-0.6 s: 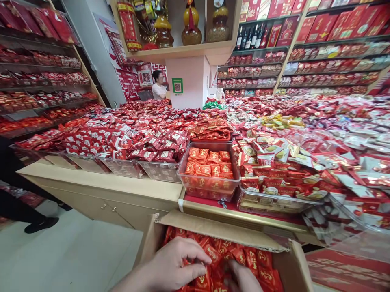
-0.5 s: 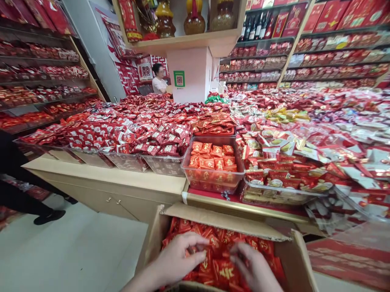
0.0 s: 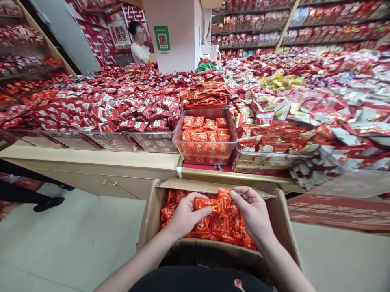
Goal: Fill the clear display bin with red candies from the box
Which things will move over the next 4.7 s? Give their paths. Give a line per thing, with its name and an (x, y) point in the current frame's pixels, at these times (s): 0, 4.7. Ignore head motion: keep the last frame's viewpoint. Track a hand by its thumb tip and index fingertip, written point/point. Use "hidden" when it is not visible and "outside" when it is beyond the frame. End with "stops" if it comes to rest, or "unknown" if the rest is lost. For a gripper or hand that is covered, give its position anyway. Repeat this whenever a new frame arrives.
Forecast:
left hand: (212, 211)/(208, 202) (203, 132)/(202, 131)

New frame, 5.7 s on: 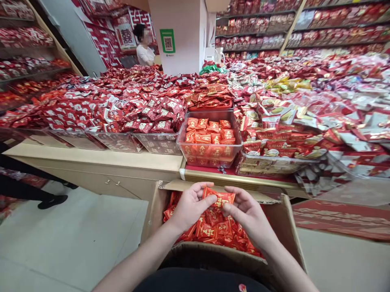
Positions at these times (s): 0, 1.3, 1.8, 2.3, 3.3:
red candy packet with gold print: (218, 199) (213, 122) hidden hidden hidden
left hand: (218, 197)/(215, 185) (213, 131)/(217, 121) (215, 129)/(217, 122) (203, 200)/(206, 201) (218, 186)/(215, 174)

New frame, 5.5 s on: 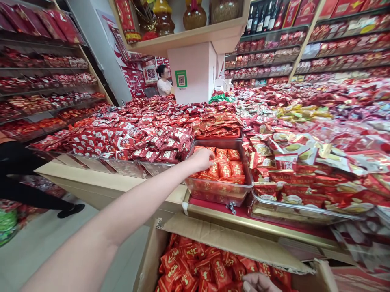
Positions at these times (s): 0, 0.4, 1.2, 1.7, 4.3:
left hand: (213, 164)/(214, 160) (218, 173)/(222, 169) outside/(220, 270) (231, 258)/(234, 251) (204, 207)/(210, 203)

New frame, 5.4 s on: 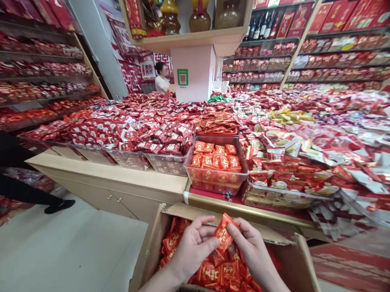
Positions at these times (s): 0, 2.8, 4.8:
left hand: (221, 239)/(218, 220) (215, 235)/(220, 229) (193, 246)/(194, 239)
right hand: (228, 226)/(227, 233) (245, 261)/(243, 254) (215, 147)/(213, 148)

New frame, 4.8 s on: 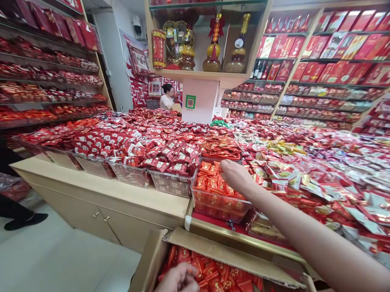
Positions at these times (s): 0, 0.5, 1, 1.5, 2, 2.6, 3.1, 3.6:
red candy packet with gold print: hidden hidden hidden hidden hidden (238, 266) (234, 263) (232, 247)
right hand: (225, 172)/(223, 173) (217, 173)/(221, 172) (214, 225)/(214, 230) outside outside (247, 270)/(247, 265) (245, 262)/(242, 257) (240, 245)/(239, 233)

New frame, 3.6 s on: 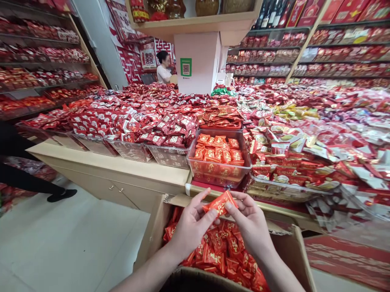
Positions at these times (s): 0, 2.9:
left hand: (218, 214)/(214, 194) (212, 251)/(213, 232)
right hand: (227, 204)/(229, 194) (226, 233)/(227, 234)

